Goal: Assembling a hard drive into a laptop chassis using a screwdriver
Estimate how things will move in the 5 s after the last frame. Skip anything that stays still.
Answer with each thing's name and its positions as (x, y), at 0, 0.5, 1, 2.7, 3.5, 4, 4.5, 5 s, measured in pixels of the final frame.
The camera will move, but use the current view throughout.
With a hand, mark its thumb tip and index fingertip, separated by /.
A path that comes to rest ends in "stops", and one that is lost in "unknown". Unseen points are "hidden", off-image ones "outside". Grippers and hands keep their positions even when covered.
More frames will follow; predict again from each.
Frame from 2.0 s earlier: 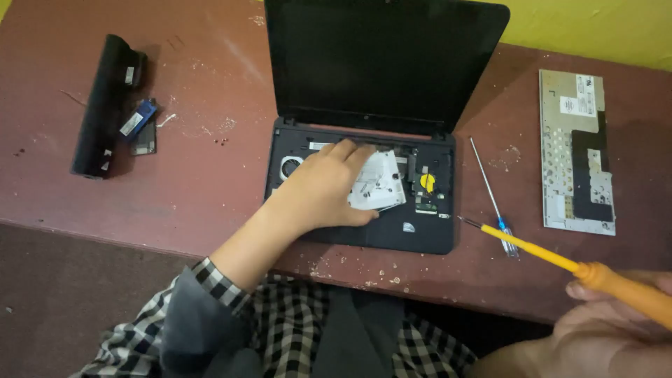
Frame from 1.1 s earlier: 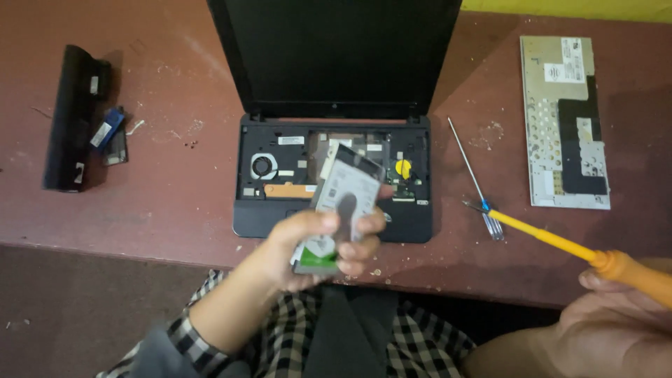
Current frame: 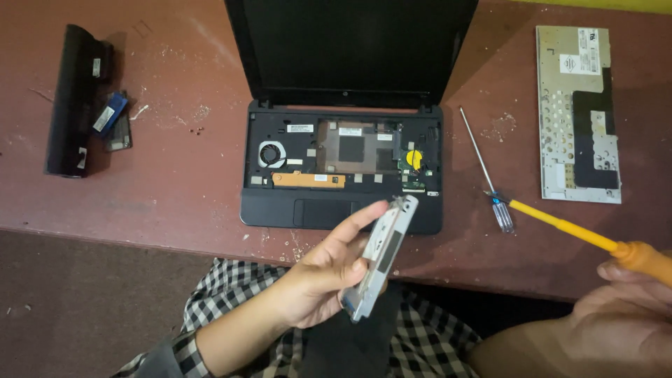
hard drive in metal caddy: (380, 257) (381, 259) (387, 275) (348, 229) (333, 233) (311, 219) (300, 214) (299, 218)
yellow screwdriver: (620, 250) (617, 251) (618, 274) (550, 344) (532, 330) (518, 292) (500, 279) (494, 274)
small screw: (486, 192) (485, 194) (486, 214) (402, 290) (397, 289) (380, 264) hidden hidden
left hand: (364, 268)/(385, 205) (379, 314)/(384, 219) (377, 289)/(398, 248) (365, 276)/(360, 208) (369, 284)/(336, 205) (354, 259)/(312, 194) (343, 252)/(295, 189) (338, 253)/(292, 187)
right hand: outside/(620, 270) outside/(618, 271) outside/(629, 316) (564, 331)/(555, 355) (535, 324)/(523, 334) (607, 277)/(579, 254) (587, 313)/(581, 296) (572, 314)/(575, 260)

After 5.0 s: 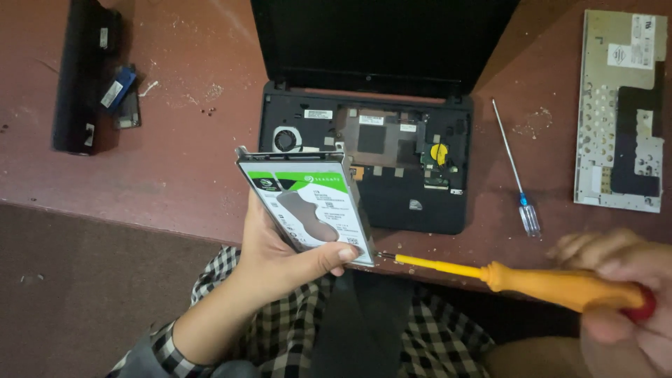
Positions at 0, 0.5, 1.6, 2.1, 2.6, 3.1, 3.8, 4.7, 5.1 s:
hard drive in metal caddy: (310, 209) (303, 195) (311, 200) (309, 197) (305, 195) (306, 192) (338, 167) stops
yellow screwdriver: (514, 280) (501, 283) (513, 281) (498, 262) (492, 270) (573, 221) (565, 215) (542, 271) (522, 300)
left hand: (351, 251)/(305, 178) (342, 240)/(295, 171) (350, 243)/(307, 168) (347, 244)/(304, 175) (340, 238)/(301, 174) (329, 223)/(301, 162) (196, 125)/(187, 109) (289, 159)/(294, 164) (370, 215)/(366, 212)
right hand: (599, 330)/(608, 272) (569, 340)/(593, 274) (591, 324)/(630, 302) (560, 287)/(603, 267) (540, 298)/(565, 278) (642, 237)/(617, 247) (647, 227)/(643, 216) (627, 322)/(592, 306) (583, 332)/(569, 313)

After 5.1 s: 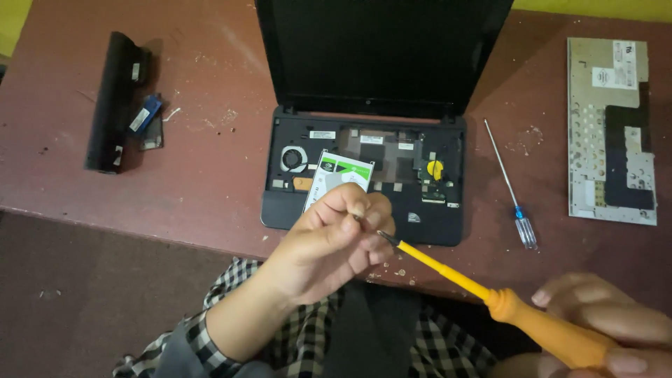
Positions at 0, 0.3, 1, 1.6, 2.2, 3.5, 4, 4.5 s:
hard drive in metal caddy: (338, 181) (338, 181) (338, 181) (338, 181) (338, 181) (327, 177) (327, 227) (341, 244)
yellow screwdriver: (512, 310) (496, 304) (492, 297) (491, 292) (480, 283) (578, 255) (560, 278) (523, 302)
small screw: (357, 217) (363, 224) (364, 221) (363, 219) (357, 210) (463, 163) (425, 201) (388, 238)
left hand: (357, 223)/(354, 221) (366, 232)/(361, 227) (365, 226)/(363, 222) (366, 226)/(363, 220) (362, 216)/(362, 215) (333, 204)/(329, 150) (336, 210)/(350, 183) (356, 232)/(364, 217)
right hand: (570, 340)/(558, 322) (563, 354)/(576, 339) (567, 350)/(592, 334) (565, 346)/(581, 326) (522, 317)/(539, 319) (667, 336)/(605, 297) (640, 339)/(602, 307) (569, 341)/(576, 338)

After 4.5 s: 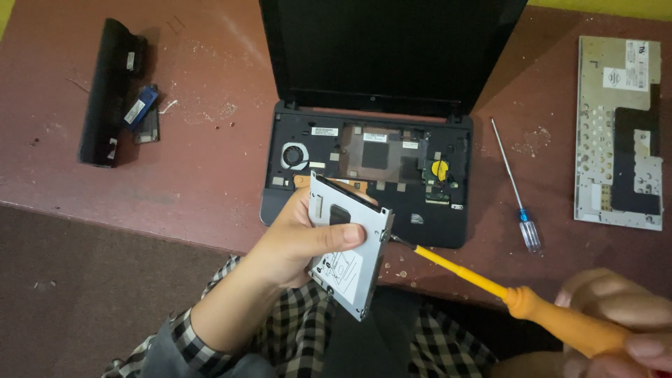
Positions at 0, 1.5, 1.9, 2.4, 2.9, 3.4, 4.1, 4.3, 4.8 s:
hard drive in metal caddy: (348, 247) (344, 237) (336, 230) (345, 233) (343, 230) stops
yellow screwdriver: (527, 305) (525, 278) (510, 273) (520, 275) (516, 267) (506, 255) (509, 263) (505, 257) (505, 268)
small screw: (391, 237) (389, 227) (382, 216) hidden hidden hidden hidden hidden hidden
left hand: (362, 234)/(370, 218) (366, 231)/(369, 211) (357, 224)/(360, 205) (367, 224)/(369, 205) (364, 221)/(369, 199) (356, 220)/(361, 195) (356, 226)/(359, 199) stops
right hand: (573, 346)/(580, 342) (599, 326)/(618, 282) (579, 322)/(620, 303) (603, 334)/(613, 306) (616, 332)/(628, 284) (566, 312)/(617, 271) (581, 306)/(601, 273) (581, 322)/(608, 268) (565, 324)/(619, 281)

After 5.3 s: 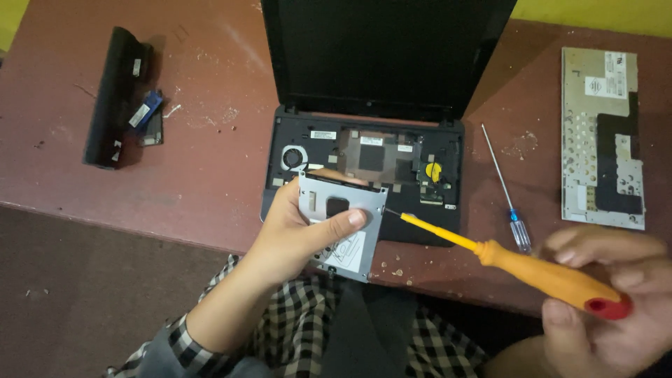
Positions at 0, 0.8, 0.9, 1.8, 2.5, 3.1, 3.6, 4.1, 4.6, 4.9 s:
hard drive in metal caddy: (340, 226) (337, 223) (337, 226) (339, 229) (324, 193) (316, 194) stops
yellow screwdriver: (504, 259) (497, 251) (499, 253) (497, 250) (535, 235) (529, 232) (517, 232) (501, 262) (508, 279) (505, 287)
small screw: hidden hidden hidden hidden hidden hidden hidden (348, 180) (370, 219) (373, 227)
left hand: (361, 214)/(362, 192) (358, 215)/(358, 192) (357, 216)/(358, 193) (359, 218)/(360, 198) (339, 183)/(307, 158) (216, 138)/(212, 120) (212, 135)/(211, 132) (339, 184)/(337, 185) (368, 227)/(350, 199) (374, 237)/(354, 206)
right hand: (560, 301)/(621, 270) (550, 298)/(607, 257) (554, 288)/(604, 265) (558, 283)/(580, 254) (624, 253)/(615, 243) (611, 249)/(609, 240) (597, 249)/(598, 241) (613, 317)/(602, 286) (626, 350)/(549, 305) (624, 352)/(557, 317)

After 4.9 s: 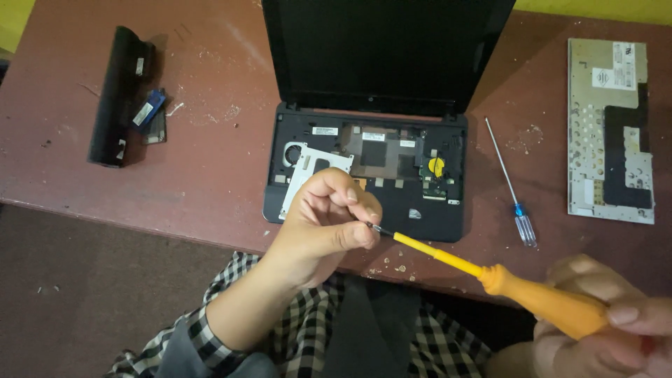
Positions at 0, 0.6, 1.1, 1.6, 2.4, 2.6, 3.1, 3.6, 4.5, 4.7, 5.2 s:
yellow screwdriver: (506, 285) (496, 284) (495, 273) (507, 258) (512, 305) (500, 299) (496, 295) (487, 283) (488, 263) (481, 255) (483, 258)
small screw: (371, 225) (366, 220) (365, 214) (383, 195) (372, 251) (364, 246) (370, 242) hidden hidden hidden hidden
left hand: (373, 235)/(352, 203) (372, 231)/(347, 207) (377, 239)/(376, 174) (333, 217)/(290, 151) (335, 225)/(311, 121) (341, 232)/(313, 126) (353, 238)/(308, 125) (348, 230)/(293, 119) (351, 227)/(293, 115) (348, 223)/(291, 115) (354, 222)/(296, 114)
right hand: (627, 350)/(559, 314) (555, 323)/(581, 308) (555, 312)/(576, 303) (571, 302)/(600, 289) (582, 345)/(609, 328) (578, 336)/(565, 317) (568, 301)/(568, 316) (570, 335)/(556, 278) (570, 306)/(566, 265) (536, 290)/(576, 252) (547, 303)/(572, 261)

